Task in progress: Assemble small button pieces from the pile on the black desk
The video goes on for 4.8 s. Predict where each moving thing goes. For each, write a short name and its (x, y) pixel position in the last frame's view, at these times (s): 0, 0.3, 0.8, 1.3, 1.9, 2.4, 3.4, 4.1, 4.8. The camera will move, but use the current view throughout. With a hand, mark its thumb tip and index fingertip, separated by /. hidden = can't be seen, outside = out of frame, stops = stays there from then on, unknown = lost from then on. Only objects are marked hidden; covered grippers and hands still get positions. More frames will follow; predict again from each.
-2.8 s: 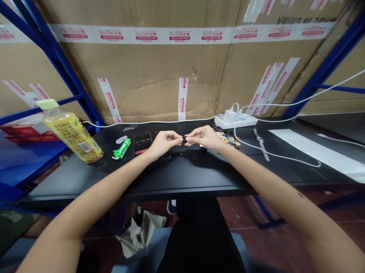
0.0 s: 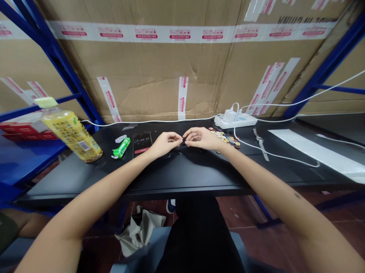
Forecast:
black round button: (184, 140) (184, 141) (191, 137) (192, 137) (190, 138) (189, 136) (185, 139) stops
left hand: (184, 142)/(184, 141) (182, 140)/(181, 139) (179, 146)/(180, 146) (179, 151)/(179, 148) (180, 152)/(180, 150) (180, 152)/(180, 150) (183, 141)/(182, 137) (184, 140)/(183, 138) (185, 141)/(183, 140)
right hand: (187, 145)/(184, 139) (188, 146)/(184, 140) (196, 139)/(191, 136) (196, 138)/(192, 136) (192, 141)/(189, 137) (190, 139)/(187, 136) (189, 143)/(185, 139) (187, 142)/(184, 138) (186, 141)/(184, 139)

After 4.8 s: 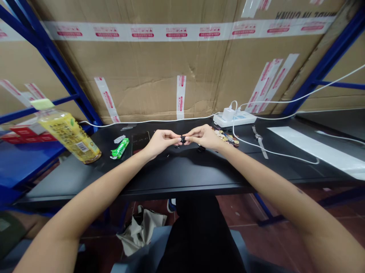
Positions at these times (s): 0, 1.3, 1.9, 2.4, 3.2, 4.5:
black round button: (200, 150) (200, 150) (200, 150) (197, 148) (184, 137) (184, 138)
left hand: (182, 140)/(181, 140) (171, 158)/(176, 151) (179, 154)/(178, 151) (181, 143)/(181, 143) (182, 138)/(182, 138) (183, 139)/(182, 139)
right hand: (184, 140)/(182, 139) (191, 141)/(188, 140) (197, 145)/(194, 145) (199, 151)/(197, 148) (188, 142)/(185, 138) (188, 144)/(187, 138)

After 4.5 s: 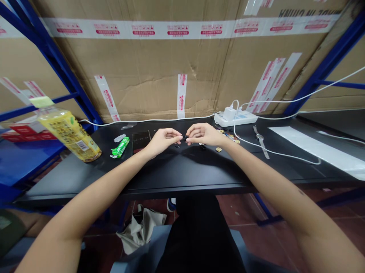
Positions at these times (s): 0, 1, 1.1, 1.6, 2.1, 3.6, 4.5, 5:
black round button: (185, 137) (184, 139) (184, 139) (187, 139) (188, 146) stops
black round button: (203, 147) hidden hidden hidden hidden (186, 138) stops
right hand: (189, 144)/(188, 137) (189, 145)/(187, 139) (189, 145)/(187, 138) (190, 143)/(187, 139) (191, 148)/(186, 147) (189, 138)/(189, 138) stops

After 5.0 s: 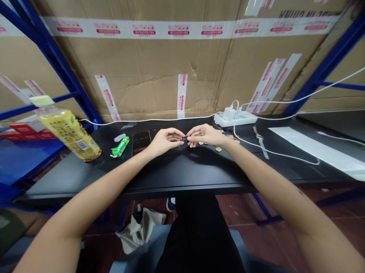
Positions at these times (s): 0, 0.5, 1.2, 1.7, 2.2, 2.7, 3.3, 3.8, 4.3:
black round button: (189, 148) (189, 148) (189, 148) (189, 148) (189, 148) (189, 148) (189, 148) (189, 146) (187, 140)
black round button: (185, 140) (186, 139) (185, 139) (186, 140) (186, 140) (191, 135) (193, 137) hidden hidden
left hand: (185, 145)/(184, 137) (185, 139)/(184, 138) (185, 140)/(184, 137) (186, 140)/(184, 139) (186, 141)/(184, 140) (179, 136)/(180, 135) (177, 147)/(180, 144) (181, 151)/(178, 148) (182, 145)/(181, 142)
right hand: (187, 140)/(186, 139) (188, 140)/(186, 138) (188, 141)/(185, 139) (188, 141)/(187, 140) (188, 142)/(187, 141) (192, 139)/(191, 135) (196, 135)/(192, 134) (191, 148)/(188, 146) (189, 145)/(189, 142)

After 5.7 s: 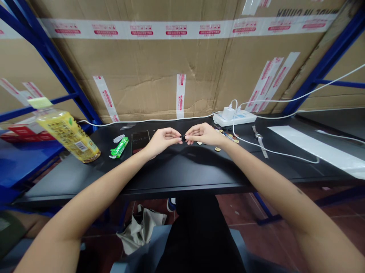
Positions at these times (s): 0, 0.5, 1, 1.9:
black round button: (183, 138) (184, 139) (184, 140) (183, 148)
right hand: (186, 140)/(185, 139) (187, 142)/(187, 142) (188, 144)/(186, 143) (187, 133)/(186, 134)

